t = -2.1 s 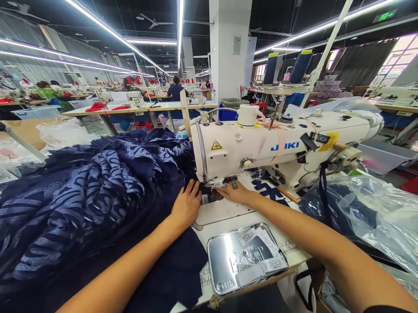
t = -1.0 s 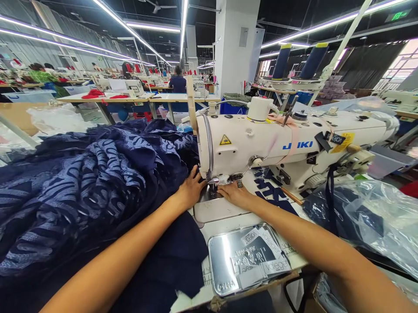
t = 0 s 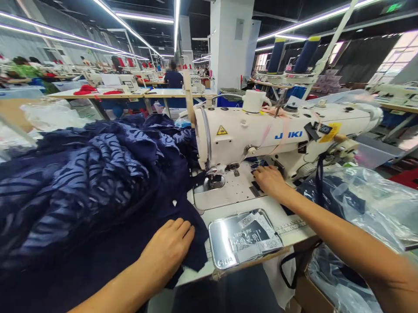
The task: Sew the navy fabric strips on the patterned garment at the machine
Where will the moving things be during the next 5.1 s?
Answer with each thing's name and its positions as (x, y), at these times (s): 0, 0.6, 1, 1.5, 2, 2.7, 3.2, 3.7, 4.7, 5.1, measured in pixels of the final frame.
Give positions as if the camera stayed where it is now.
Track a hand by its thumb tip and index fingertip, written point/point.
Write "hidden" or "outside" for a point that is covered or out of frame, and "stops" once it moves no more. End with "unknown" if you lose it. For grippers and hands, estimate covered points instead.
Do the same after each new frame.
navy patterned garment: (127, 200) (141, 185) (136, 182) (141, 182) (143, 179) (139, 189) (141, 189) (138, 189) stops
small navy fabric strip: (256, 171) (230, 184) (229, 189) (224, 184) (221, 182) (211, 186) (211, 194) (215, 187) (212, 182) (210, 183)
left hand: (182, 239)/(192, 236) (205, 205)/(210, 210) (195, 214)/(191, 219) (205, 189)/(209, 192) (203, 199)/(208, 201) (209, 206)/(214, 203) (206, 208)/(211, 205) (212, 197)/(213, 199) (211, 192)/(216, 188) (202, 189)/(209, 189)
right hand: (258, 177)/(256, 179) (231, 182)/(230, 186) (227, 191)/(224, 187) (229, 191)/(227, 192) (223, 189)/(225, 186) (215, 189)/(215, 192) (217, 197)/(214, 198) (220, 188)/(212, 186) (223, 185)/(212, 181) (217, 190)/(212, 188)

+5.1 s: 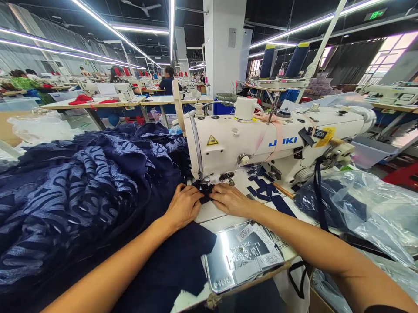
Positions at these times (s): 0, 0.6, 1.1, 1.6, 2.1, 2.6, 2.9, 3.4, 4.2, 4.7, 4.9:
navy patterned garment: (129, 202) (133, 201) (131, 197) (128, 200) (125, 202) (125, 205) (125, 204) (130, 202) (131, 203) (134, 199) (139, 195)
small navy fabric strip: (206, 193) (207, 192) (207, 191) (206, 191) (203, 185) hidden hidden hidden hidden hidden hidden
left hand: (198, 200)/(205, 200) (197, 207)/(210, 201) (194, 205)/(207, 200) (192, 200)/(206, 197) (194, 194)/(203, 193) (190, 196)/(199, 189) (190, 195)/(200, 188) (190, 195)/(201, 187) (194, 191)/(202, 186) (194, 191)/(202, 183) (198, 215)/(202, 207)
right hand: (214, 201)/(209, 198) (217, 201)/(210, 201) (215, 202)/(210, 202) (214, 203)/(209, 198) (212, 182)/(209, 185) (214, 187)/(214, 191) (213, 189)/(214, 191) (214, 190)/(216, 193) (214, 189)/(214, 192) (215, 188)/(214, 190) (228, 186)/(228, 187)

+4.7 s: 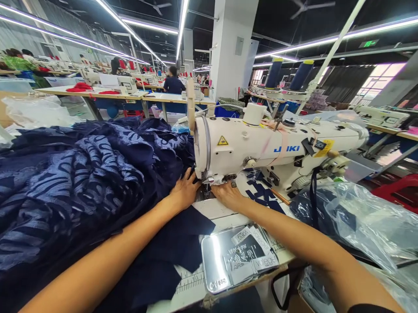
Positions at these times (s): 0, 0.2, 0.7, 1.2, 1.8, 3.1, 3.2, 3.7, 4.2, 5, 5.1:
navy patterned garment: (132, 194) (139, 189) (131, 197) (130, 195) (127, 196) (126, 196) (127, 195) (129, 196) (128, 195) (133, 193) (132, 192)
small navy fabric strip: hidden hidden (251, 174) (218, 199) (206, 199) (209, 197) (209, 197) (209, 195) (208, 191) stops
left hand: (193, 191)/(202, 184) (197, 215)/(200, 207) (199, 216)/(201, 220) (203, 209)/(202, 213) (198, 218)/(206, 215) (205, 210)/(207, 211) (206, 209)/(207, 210) (206, 206)/(208, 206) (207, 202)/(211, 202) (196, 205)/(207, 201) (195, 206)/(207, 202)
right hand: (214, 189)/(213, 191) (227, 188)/(227, 189) (247, 181)/(245, 183) (220, 204)/(222, 202) (212, 197)/(211, 199) (216, 200)/(209, 197) (218, 199)/(208, 196) (220, 196)/(208, 193) (219, 194)/(209, 191) (215, 202)/(208, 202) (215, 202)/(208, 202)

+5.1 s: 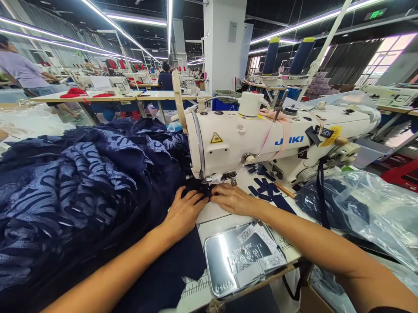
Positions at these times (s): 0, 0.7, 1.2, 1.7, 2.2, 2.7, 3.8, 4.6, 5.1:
navy patterned garment: (129, 198) (129, 196) (126, 199) (123, 199) (124, 200) (128, 197) (146, 193) (133, 197) (125, 203)
small navy fabric strip: hidden hidden hidden hidden hidden hidden (254, 186) (218, 191) (211, 197)
left hand: (196, 207)/(209, 202) (192, 204)/(207, 202) (189, 195)/(205, 195) (198, 194)/(199, 193) (192, 195)/(201, 187) (193, 191)/(201, 185) (194, 227)/(195, 230) (207, 204)/(213, 210) (202, 220)/(216, 212)
right hand: (217, 201)/(210, 201) (215, 204)/(211, 202) (215, 201)/(209, 195) (211, 183)/(210, 186) (213, 188)/(214, 189) (215, 189)/(213, 189) (253, 189)/(256, 190) (224, 199)/(224, 201) (218, 200)/(218, 201)

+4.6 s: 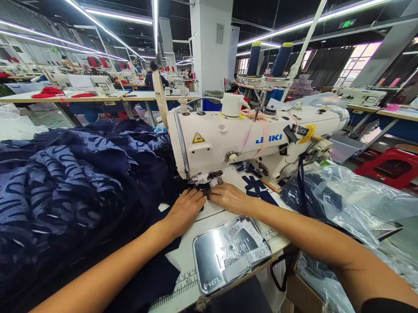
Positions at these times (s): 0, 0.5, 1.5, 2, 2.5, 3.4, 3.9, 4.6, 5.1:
navy patterned garment: (116, 202) (107, 209) (111, 208) (114, 208) (107, 211) (111, 206) (110, 207) (108, 206) (114, 204)
small navy fabric strip: (207, 191) (199, 197) (198, 196) (200, 200) (199, 201) (200, 196) (199, 194) (192, 194) (194, 192)
left hand: (196, 205)/(202, 210) (190, 221)/(205, 212) (187, 221)/(202, 217) (191, 220)/(199, 215) (189, 220)/(201, 210) (188, 214)/(202, 204) (193, 209)/(202, 201) (180, 203)/(187, 206) (188, 205)/(198, 201)
right hand: (212, 198)/(213, 201) (207, 199)/(207, 201) (204, 198)/(203, 202) (206, 207)/(205, 207) (205, 202)/(200, 200) (208, 195)/(198, 194) (209, 191)/(197, 191) (203, 200)/(199, 199) (205, 199)/(199, 202)

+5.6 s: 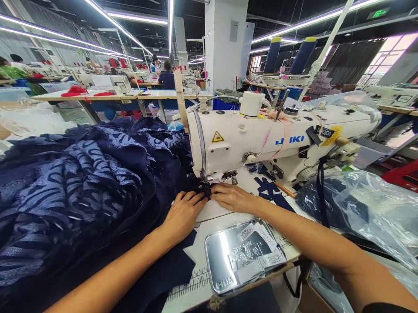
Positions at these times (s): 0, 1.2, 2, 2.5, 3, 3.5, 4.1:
navy patterned garment: (131, 197) (128, 196) (121, 200) (124, 200) (128, 200) (122, 208) (98, 220)
left hand: (193, 209)/(208, 201) (190, 198)/(205, 194) (189, 192)/(198, 188) (190, 188)/(199, 185) (191, 184)/(200, 182) (193, 193)/(204, 189) (161, 232)/(165, 214)
right hand: (216, 200)/(210, 199) (215, 199)/(209, 193) (214, 183)/(212, 186) (214, 188)/(214, 190) (214, 186)/(213, 188) (214, 186)/(212, 185) (215, 197)/(213, 200)

